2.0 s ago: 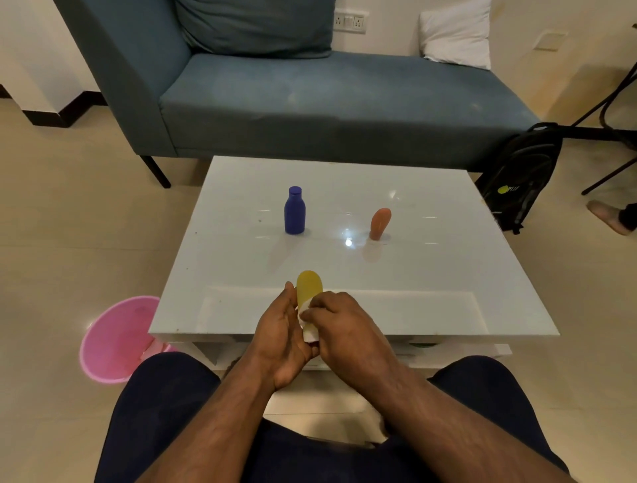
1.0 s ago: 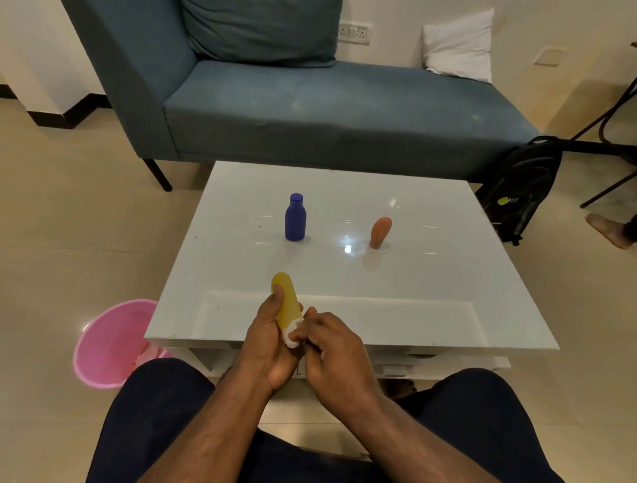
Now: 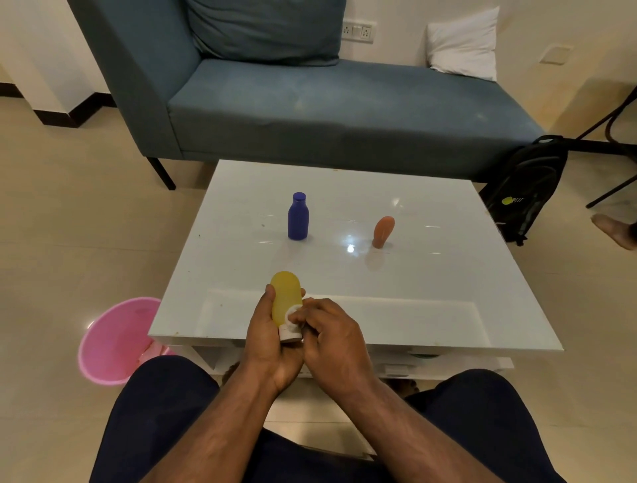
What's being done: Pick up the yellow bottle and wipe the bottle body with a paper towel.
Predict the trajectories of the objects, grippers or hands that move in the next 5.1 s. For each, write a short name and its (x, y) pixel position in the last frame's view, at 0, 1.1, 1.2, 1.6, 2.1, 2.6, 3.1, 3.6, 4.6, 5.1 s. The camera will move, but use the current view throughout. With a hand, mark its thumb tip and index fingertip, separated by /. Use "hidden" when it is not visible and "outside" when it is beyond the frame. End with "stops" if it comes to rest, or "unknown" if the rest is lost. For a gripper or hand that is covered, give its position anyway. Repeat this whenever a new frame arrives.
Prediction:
yellow bottle with white cap: (287, 303) (302, 310) (300, 313) (302, 314) (313, 315) (313, 317) (311, 324) (311, 316) (310, 314) (315, 316)
folded white paper towel: (293, 316) (306, 284) (304, 288) (307, 285) (314, 291) (312, 300) (306, 302) (307, 304) (309, 304) (312, 290)
left hand: (274, 285)/(305, 293) (296, 292)/(317, 301) (294, 291)/(317, 299) (297, 291)/(317, 300) (329, 308)/(332, 296) (330, 314)/(334, 298) (296, 299)/(324, 298) (297, 294)/(318, 287) (304, 304)/(310, 281) (308, 304)/(315, 282)
right hand: (307, 324)/(291, 315) (319, 289)/(305, 281) (316, 295)/(301, 287) (320, 288)/(306, 281) (316, 298)/(307, 280) (312, 312)/(307, 288) (311, 325)/(302, 303) (307, 327)/(302, 303) (309, 315)/(306, 298) (317, 292)/(312, 282)

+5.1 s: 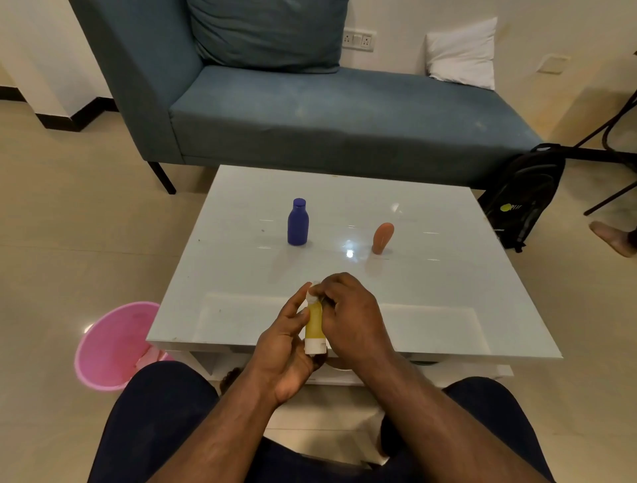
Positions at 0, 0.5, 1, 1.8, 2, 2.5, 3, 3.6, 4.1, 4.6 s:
yellow bottle with white cap: (315, 323) (315, 321) (314, 321) (304, 316) (304, 312) (300, 292) (305, 289) (314, 289) (325, 298) (334, 303)
folded white paper towel: (312, 297) (316, 288) (318, 290) (310, 305) (311, 297) (308, 307) (324, 293) (323, 300) (327, 280) (343, 265)
left hand: (307, 311)/(315, 288) (307, 307)/(318, 292) (307, 303)/(318, 295) (295, 300)/(313, 302) (297, 292)/(318, 297) (300, 279)/(320, 283) (303, 272)/(317, 275) (309, 269)/(330, 276) (304, 266)/(340, 280) (338, 281)/(342, 281)
right hand: (317, 298)/(311, 288) (326, 287)/(315, 282) (328, 295)/(317, 290) (325, 308)/(311, 305) (324, 303)/(311, 299) (322, 310)/(309, 302) (333, 301)/(323, 291) (324, 310)/(315, 296) (332, 286)/(327, 271) (351, 263)/(343, 257)

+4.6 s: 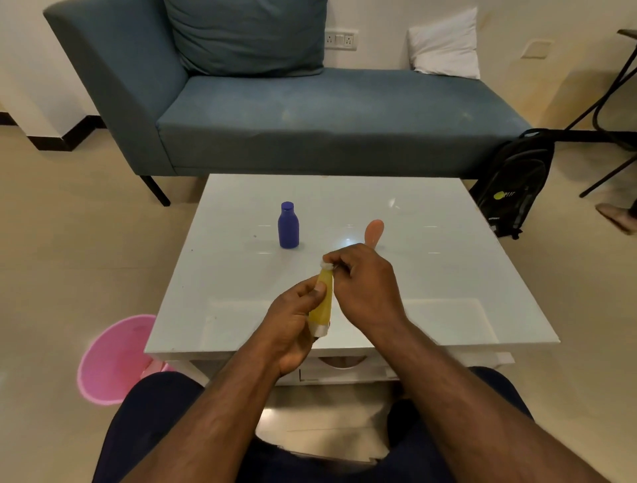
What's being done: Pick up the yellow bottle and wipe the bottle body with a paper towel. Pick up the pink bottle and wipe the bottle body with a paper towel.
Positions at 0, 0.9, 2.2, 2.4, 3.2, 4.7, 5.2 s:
yellow bottle with white cap: (322, 303) (327, 288) (340, 256) (339, 248) (332, 230) stops
folded white paper towel: (327, 265) (323, 276) (346, 272) (347, 262) (352, 263) (378, 265) (379, 255)
left hand: (324, 281)/(330, 281) (310, 260)/(339, 267) (341, 253)/(338, 253) (337, 247)/(330, 242) (331, 232)/(329, 223) (376, 247)/(365, 232) (373, 247)/(365, 242)
right hand: (335, 263)/(327, 257) (321, 285)/(321, 271) (352, 270)/(344, 266) (350, 262)/(348, 258) (355, 265)/(355, 261) (378, 265)/(379, 261) (384, 258)/(383, 253)

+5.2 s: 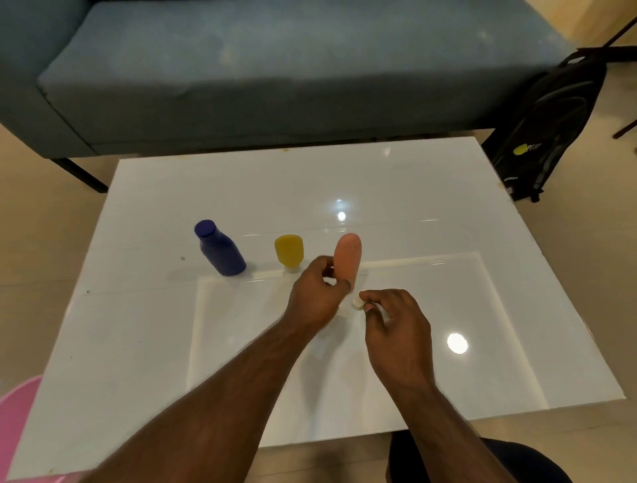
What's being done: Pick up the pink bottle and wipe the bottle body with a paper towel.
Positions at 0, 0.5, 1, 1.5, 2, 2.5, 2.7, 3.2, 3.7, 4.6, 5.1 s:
pink bottle: (346, 263) (280, 387) outside outside outside outside outside outside outside outside outside
folded white paper towel: (358, 302) (295, 383) outside outside outside outside outside outside outside outside outside
left hand: (351, 279)/(340, 266) (282, 384)/(282, 353) outside/(246, 478) outside outside outside outside/(248, 481) outside outside outside/(231, 467) outside/(235, 466)
right hand: (367, 307)/(364, 297) (312, 389)/(299, 382) outside outside outside outside outside outside outside/(192, 475) outside outside

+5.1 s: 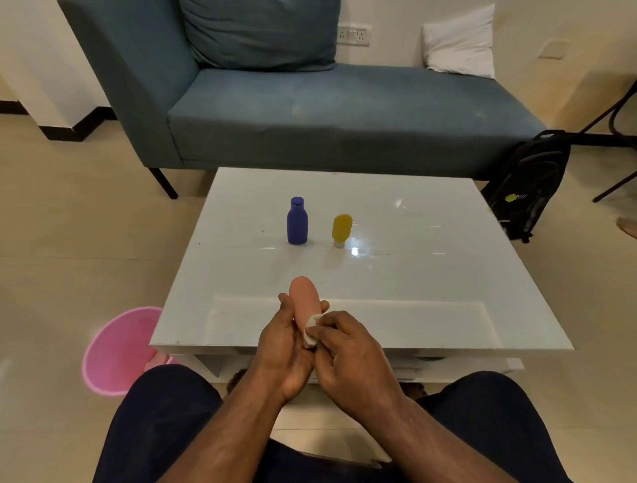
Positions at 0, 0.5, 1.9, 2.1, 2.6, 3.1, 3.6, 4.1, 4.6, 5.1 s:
pink bottle: (306, 307) (305, 303) (315, 308) (305, 316) (319, 303) (313, 301) (310, 301) (314, 299) (312, 307) (306, 316)
folded white paper towel: (312, 329) (316, 304) (319, 272) (323, 274) (335, 278) (328, 273) (312, 274) (320, 264) (323, 282) (313, 295)
left hand: (283, 296)/(324, 310) (287, 289)/(321, 300) (289, 277)/(329, 287) (295, 282)/(327, 287) (307, 280)/(321, 284) (305, 267)/(328, 278) (308, 269)/(336, 275) (312, 267)/(337, 275) (299, 277)/(332, 288) (294, 287)/(330, 299)
right hand: (316, 342)/(307, 329) (315, 312)/(310, 301) (316, 270)/(314, 257) (303, 289)/(301, 276) (341, 279)/(329, 265) (330, 274)/(321, 261) (307, 289)/(301, 275) (322, 277)/(314, 263) (329, 284)/(320, 274) (314, 312)/(307, 298)

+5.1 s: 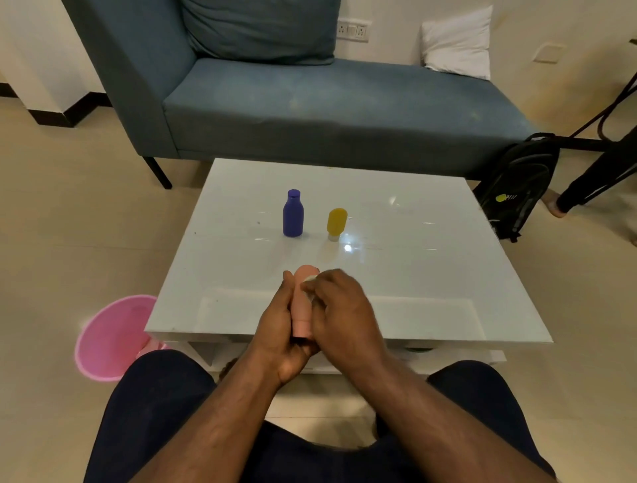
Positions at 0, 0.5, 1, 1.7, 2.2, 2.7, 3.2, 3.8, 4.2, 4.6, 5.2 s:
pink bottle: (302, 304) (310, 311) (302, 309) (309, 275) (306, 284) (317, 295) (313, 288) (309, 276) (309, 277) (307, 284) (302, 276)
folded white paper towel: (309, 283) (318, 274) (303, 283) (301, 283) (303, 279) (320, 261) (324, 264) (317, 280) (313, 282) (314, 287) (306, 294)
left hand: (290, 275)/(325, 288) (291, 281)/(329, 301) (285, 277)/(326, 290) (283, 265)/(319, 275) (287, 262)/(322, 271) (304, 263)/(330, 279) (297, 260)/(325, 279) (296, 251)/(323, 264) (297, 254)/(324, 269) (294, 261)/(319, 276) (292, 259)/(305, 264)
right hand: (309, 300)/(303, 286) (324, 273)/(315, 262) (298, 301)/(298, 290) (301, 297)/(295, 289) (310, 274)/(303, 268) (323, 258)/(319, 253) (329, 271)/(320, 262) (327, 286)/(317, 275) (321, 282)/(313, 274) (320, 291)/(310, 287) (313, 302)/(301, 300)

